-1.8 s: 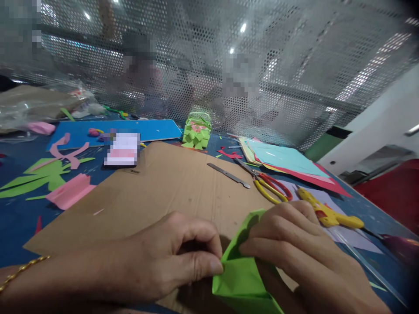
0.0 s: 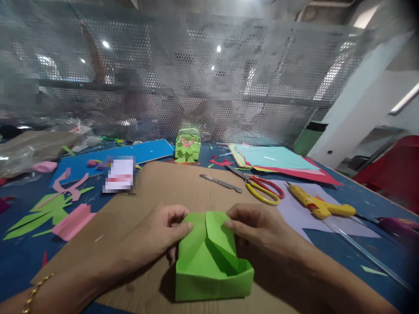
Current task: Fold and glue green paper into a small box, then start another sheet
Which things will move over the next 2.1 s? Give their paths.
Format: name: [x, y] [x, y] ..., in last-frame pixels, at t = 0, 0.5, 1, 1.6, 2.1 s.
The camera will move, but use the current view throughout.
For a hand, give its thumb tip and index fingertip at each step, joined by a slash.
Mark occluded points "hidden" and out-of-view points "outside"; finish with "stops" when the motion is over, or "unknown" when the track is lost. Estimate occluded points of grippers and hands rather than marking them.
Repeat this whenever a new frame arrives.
left hand: [199, 225]/[192, 235] [183, 224]/[191, 225] [181, 219]/[186, 224] [180, 228]/[184, 231] [183, 229]/[181, 237]
right hand: [221, 223]/[225, 234] [222, 220]/[219, 226] [221, 215]/[218, 223] [222, 217]/[218, 223] [227, 223]/[220, 226]

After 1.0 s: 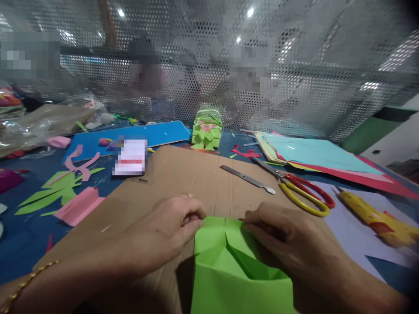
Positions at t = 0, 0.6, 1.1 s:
green folded paper box: [234, 269] [239, 276] [235, 285]
left hand: [199, 220]/[205, 227] [197, 230]/[201, 234] [200, 233]/[197, 241]
right hand: [250, 223]/[246, 232] [251, 225]/[245, 232] [258, 234]/[248, 236]

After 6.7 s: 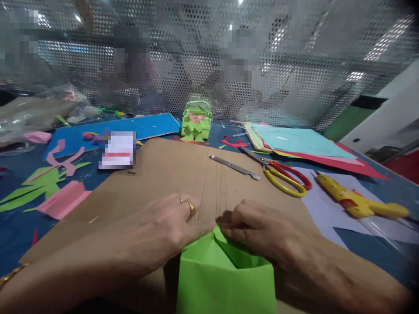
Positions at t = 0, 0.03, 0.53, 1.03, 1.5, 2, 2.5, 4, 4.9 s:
green folded paper box: [224, 272] [224, 272] [224, 271] [224, 272] [225, 270] [221, 271] [223, 270] [220, 267] [246, 175]
right hand: [233, 249]/[224, 249] [233, 250]/[223, 247] [243, 238]/[223, 240] [237, 228]/[221, 239] [255, 225]/[233, 228] [258, 244]/[245, 252] [237, 238]/[226, 242] [256, 235]/[235, 239] [261, 241]/[268, 162]

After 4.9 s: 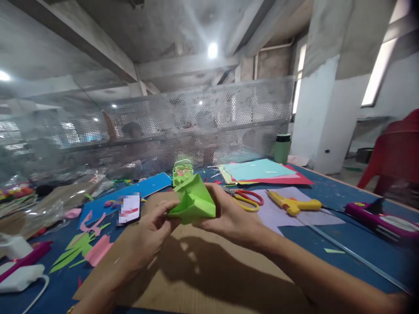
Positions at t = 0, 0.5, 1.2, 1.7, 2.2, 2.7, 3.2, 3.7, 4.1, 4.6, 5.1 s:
left hand: [179, 217]/[182, 203] [204, 215]/[204, 212] [199, 217]/[205, 219] [201, 214]/[209, 215] [199, 217]/[205, 226] [200, 217]/[204, 229] [202, 220]/[207, 222] [199, 218]/[202, 215] [201, 219]/[209, 220] [198, 216]/[201, 218] [200, 220]/[206, 229]
right hand: [195, 223]/[197, 193] [206, 214]/[197, 196] [204, 228]/[199, 209] [205, 225]/[199, 214] [202, 226]/[196, 207] [203, 225]/[199, 212] [205, 225]/[201, 214] [205, 222]/[201, 216] [206, 223]/[199, 205] [207, 224]/[199, 208] [207, 218]/[199, 212]

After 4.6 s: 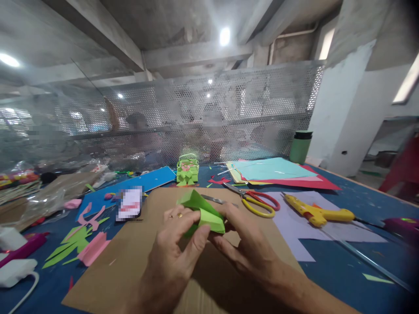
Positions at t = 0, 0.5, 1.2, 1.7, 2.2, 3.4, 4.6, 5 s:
left hand: [205, 225]/[209, 227] [208, 230]/[215, 242] [205, 230]/[212, 234] [203, 229]/[212, 227] [197, 221]/[201, 224] [193, 220]/[197, 220] [192, 220]/[200, 221] [193, 220]/[201, 222]
right hand: [215, 233]/[207, 213] [217, 229]/[208, 220] [216, 226]/[212, 229] [214, 227]/[209, 233] [225, 216]/[216, 219] [219, 224]/[216, 232] [220, 225]/[214, 231] [216, 229]/[210, 229]

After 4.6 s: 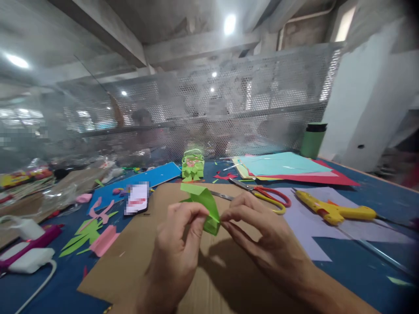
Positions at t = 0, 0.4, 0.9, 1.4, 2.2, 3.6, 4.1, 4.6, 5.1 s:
left hand: [201, 216]/[209, 216] [202, 215]/[210, 218] [202, 218]/[208, 219] [205, 222]/[210, 225] [208, 224]/[212, 223] [205, 218]/[210, 209] [217, 227]/[211, 197] [203, 221]/[207, 194] [202, 218]/[210, 219]
right hand: [229, 221]/[223, 228] [225, 225]/[219, 225] [227, 223]/[219, 225] [225, 227]/[223, 232] [229, 228]/[227, 235] [228, 219]/[224, 224] [223, 230]/[214, 212] unknown

